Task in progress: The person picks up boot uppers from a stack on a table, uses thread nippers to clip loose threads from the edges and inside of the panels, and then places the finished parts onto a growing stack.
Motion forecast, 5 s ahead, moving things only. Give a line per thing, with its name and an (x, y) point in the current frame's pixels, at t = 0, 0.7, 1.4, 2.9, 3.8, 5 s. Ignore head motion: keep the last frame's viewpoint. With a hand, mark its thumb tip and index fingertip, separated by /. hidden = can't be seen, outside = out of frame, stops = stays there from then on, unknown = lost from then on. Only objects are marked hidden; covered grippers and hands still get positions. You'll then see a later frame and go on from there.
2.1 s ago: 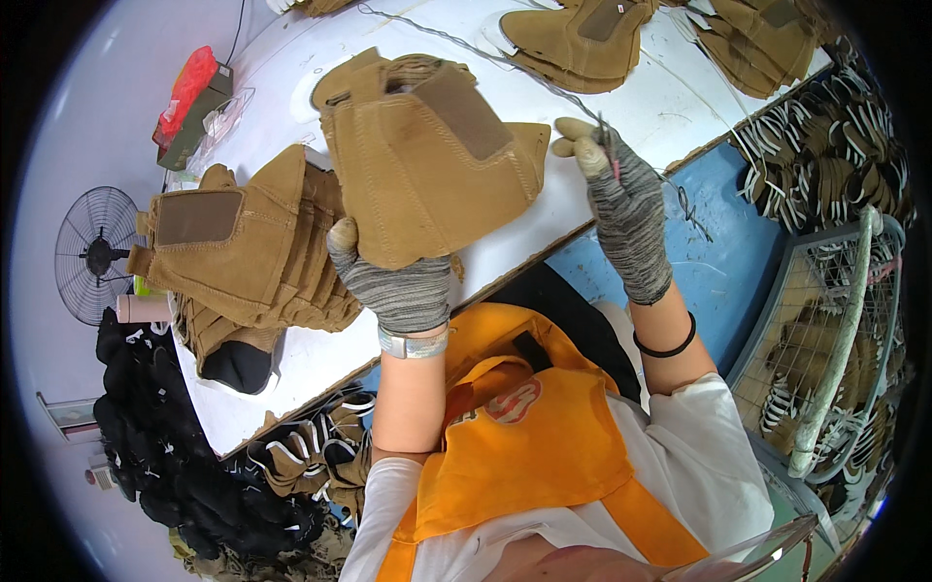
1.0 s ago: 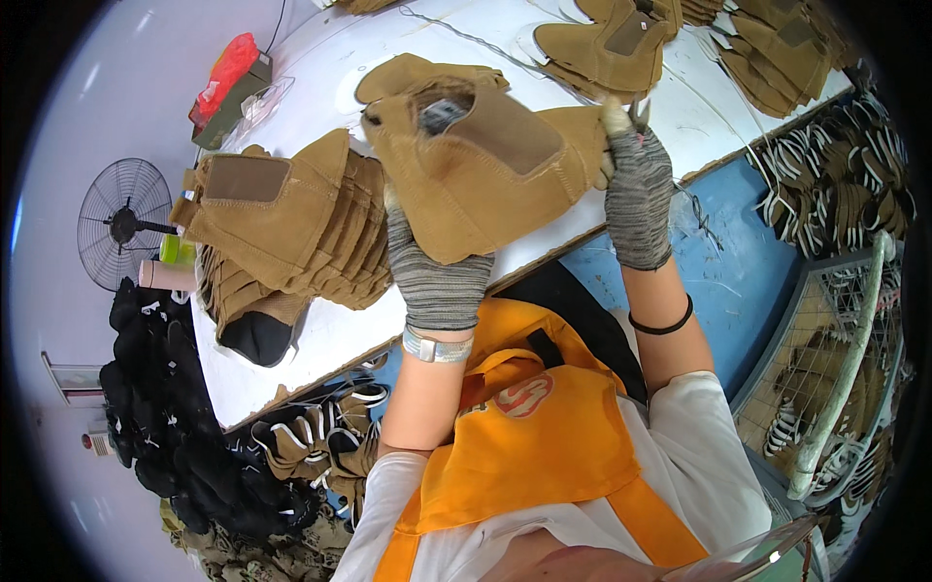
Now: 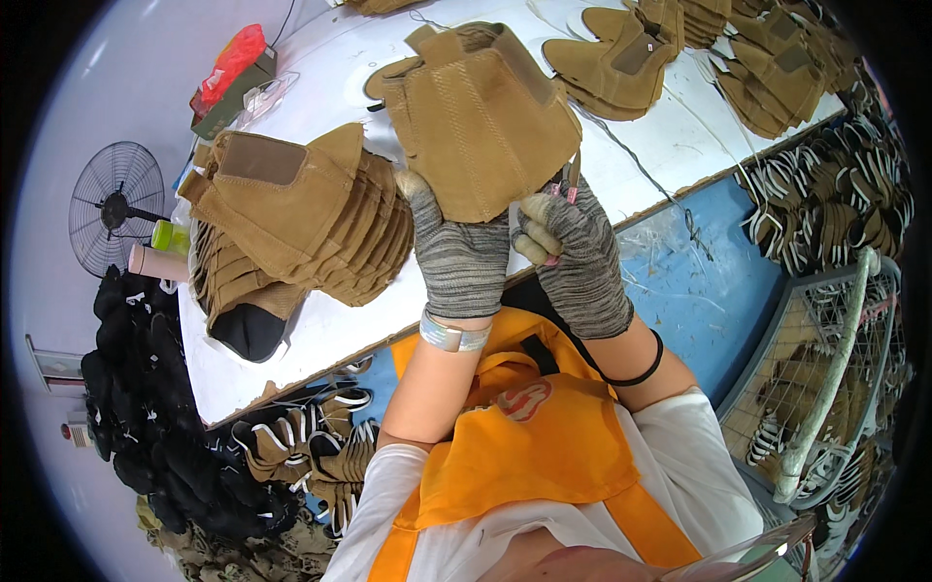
tan boot upper with brown elastic panel: (481, 124) (497, 129) (557, 165) (107, 210) (143, 156) (156, 224)
pink-handled thread nippers: (571, 180) (578, 188) (618, 231) hidden (265, 42) hidden
left hand: (398, 184)/(443, 145) (414, 182)/(465, 149) (484, 187)/(514, 153) (97, 307)/(90, 279) (120, 237)/(121, 199) (226, 119)/(226, 108)
right hand: (537, 194)/(532, 203) (534, 178)/(545, 185) (646, 194)/(611, 189) (165, 90)/(188, 72) (235, 77)/(261, 66) (272, 80)/(276, 74)

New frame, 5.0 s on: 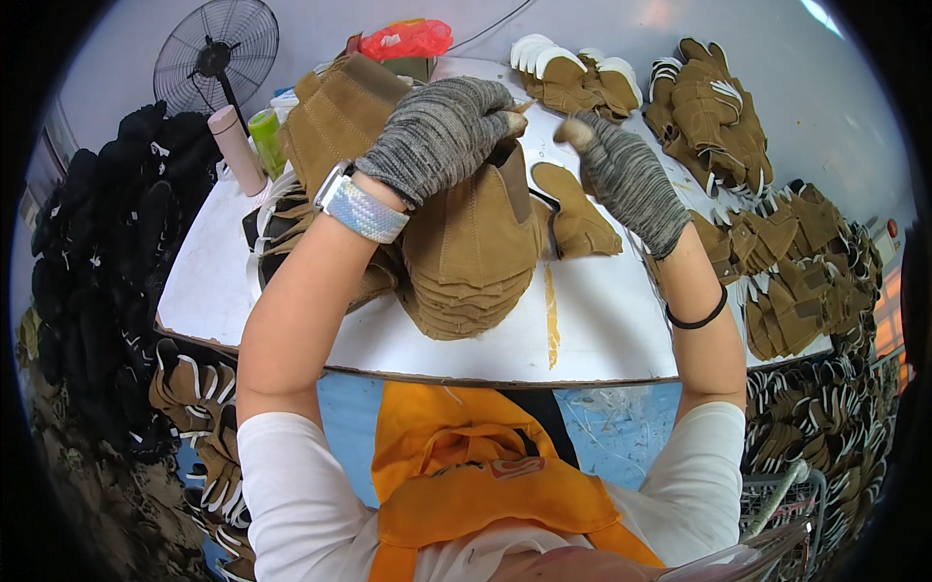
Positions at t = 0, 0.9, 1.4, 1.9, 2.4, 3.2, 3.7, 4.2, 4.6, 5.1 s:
tan boot upper with brown elastic panel: (349, 124) (379, 215) (377, 278) (436, 143) (490, 172) (500, 191) (505, 200) (491, 196) stops
tan boot upper with snap flap: (575, 218) (575, 218) (575, 218) (575, 218) (575, 218) (575, 218) (575, 218) (564, 215) (579, 219) (612, 256)
pink-handled thread nippers: hidden (497, 173) (545, 165) (581, 161) (609, 159) (544, 171) (583, 205) (617, 238) (640, 262) (661, 310)
left hand: (517, 130)/(505, 114) (445, 353)/(459, 338) (429, 416)/(438, 407) (365, 259)/(313, 181) (502, 112)/(476, 41) (524, 178)/(518, 122) (519, 187)/(497, 131) (531, 248)/(515, 161) (573, 314)/(549, 280) (620, 308)/(602, 280)
right hand: (568, 144)/(560, 136) (438, 183)/(451, 140) (343, 180)/(344, 142) (570, 108)/(581, 130) (590, 152)/(584, 156) (522, 176)/(519, 183) (535, 205)/(534, 201) (607, 260)/(612, 241) (621, 267)/(634, 256) (655, 338)/(672, 317)

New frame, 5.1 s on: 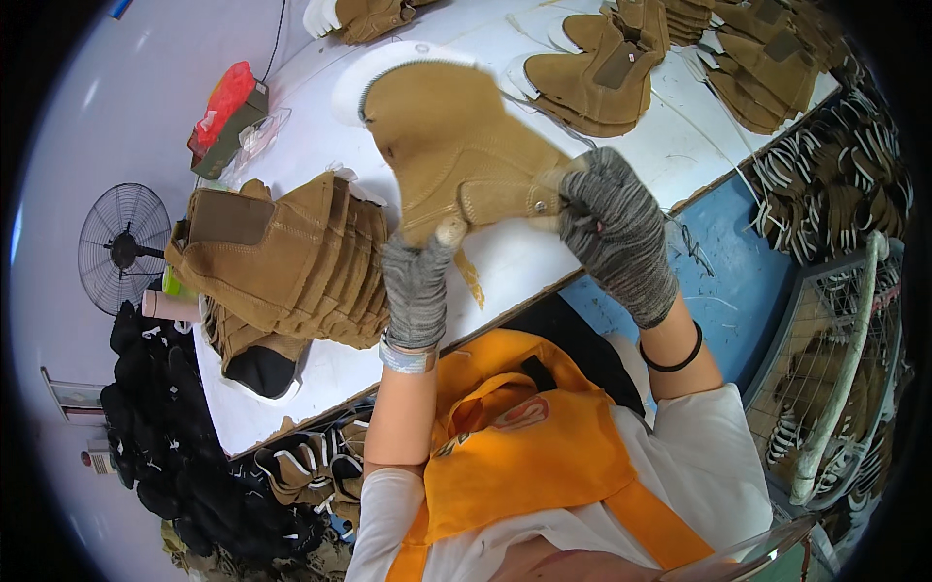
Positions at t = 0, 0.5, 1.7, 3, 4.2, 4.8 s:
tan boot upper with snap flap: (451, 153) (486, 222) (503, 264) (493, 263) (489, 265) (496, 248)
pink-handled thread nippers: (544, 171) (607, 238) hidden hidden hidden (707, 228)
left hand: (456, 226)/(444, 194) (416, 250)/(426, 211) (448, 271)/(480, 224) (438, 271)/(457, 230) (459, 282)/(447, 233) (450, 273)/(444, 231)
right hand: (553, 215)/(550, 178) (564, 280)/(561, 206) (582, 206)/(584, 182) (599, 238)/(587, 208) (601, 234)/(599, 197) (755, 177)/(721, 171)

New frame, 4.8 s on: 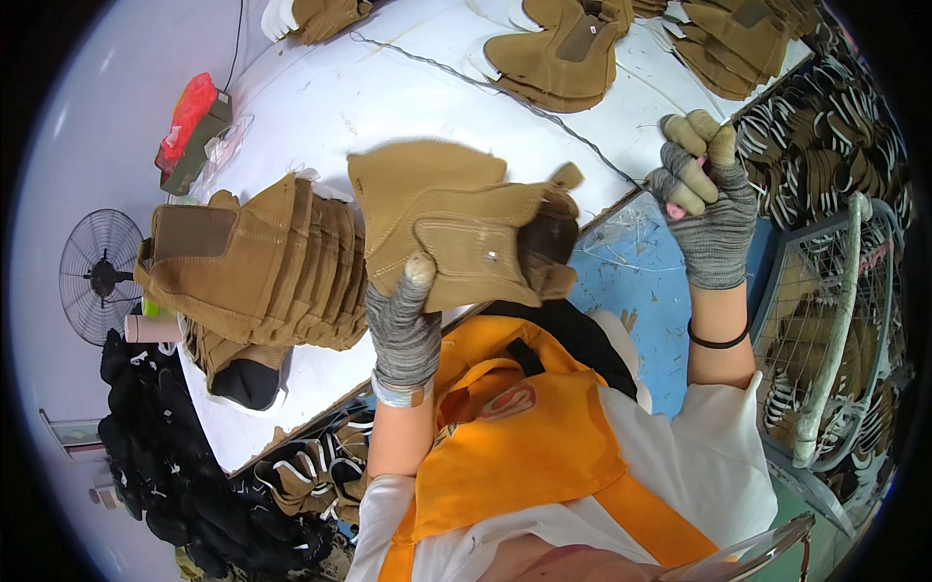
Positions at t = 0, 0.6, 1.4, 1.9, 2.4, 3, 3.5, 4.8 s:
tan boot upper with snap flap: (454, 230) (471, 236) (475, 237) (474, 240) (472, 238) (470, 236) (425, 208) (458, 203)
pink-handled thread nippers: (684, 196) (575, 186) (565, 204) (567, 208) (568, 203) (650, 145) (595, 221) (649, 164)
left hand: (419, 262)/(411, 220) (416, 261)/(432, 218) (427, 268)/(443, 219) (425, 268)/(435, 222) (424, 265)/(429, 219) (418, 264)/(431, 221) (424, 280)/(392, 229) (420, 270)/(436, 208)
right hand: (731, 142)/(695, 137) (577, 201)/(580, 172) (585, 212)/(572, 197) (574, 221)/(570, 197) (576, 223)/(570, 193) (681, 140)/(619, 139) (559, 244)/(555, 239) (619, 162)/(601, 152)

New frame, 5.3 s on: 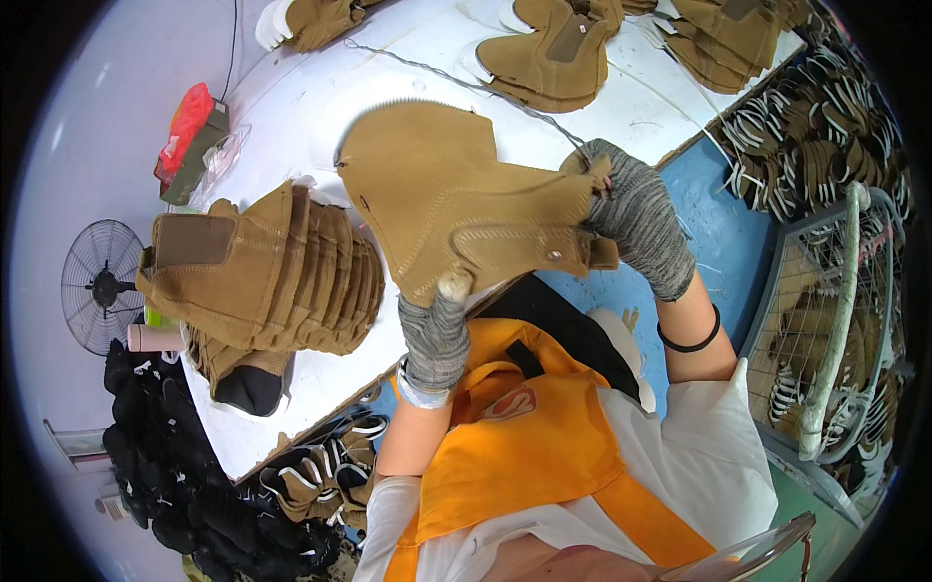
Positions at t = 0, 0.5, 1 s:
tan boot upper with snap flap: (459, 204) (434, 200) (466, 199)
pink-handled thread nippers: (600, 175) (682, 178) (579, 161)
left hand: (453, 279)/(428, 231) (406, 249)/(406, 211) (472, 262)/(456, 207)
right hand: (567, 195)/(574, 173) (638, 169)/(655, 149) (547, 180)/(536, 161)

